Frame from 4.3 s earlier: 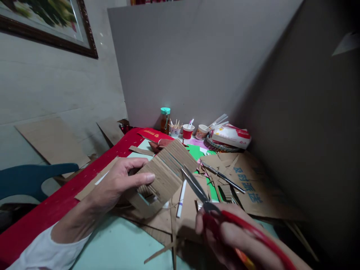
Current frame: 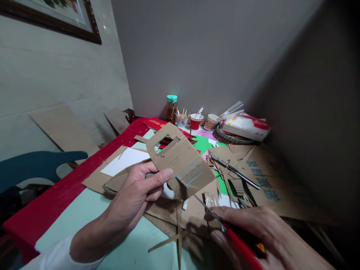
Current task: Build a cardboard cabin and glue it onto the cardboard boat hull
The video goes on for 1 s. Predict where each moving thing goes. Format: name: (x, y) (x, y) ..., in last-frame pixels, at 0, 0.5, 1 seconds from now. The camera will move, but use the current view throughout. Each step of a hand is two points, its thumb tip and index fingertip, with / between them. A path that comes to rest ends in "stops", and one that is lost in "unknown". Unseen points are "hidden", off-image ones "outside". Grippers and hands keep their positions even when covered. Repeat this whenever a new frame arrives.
cardboard cabin piece with window cutouts: (180, 160) (182, 163) (169, 150)
left hand: (176, 169)/(170, 181) (178, 170)/(167, 185) (168, 158)/(151, 172)

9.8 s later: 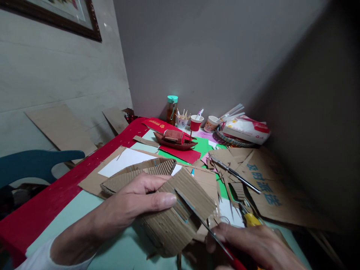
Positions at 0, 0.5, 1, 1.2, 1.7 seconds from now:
red-handled scissors: hidden hidden (268, 206) (242, 208) (296, 190)
cardboard cabin piece with window cutouts: (177, 211) (179, 212) (174, 226) outside (218, 181)
left hand: (181, 196)/(198, 192) (182, 197)/(200, 198) (180, 208)/(181, 216) outside (183, 177)/(176, 179)

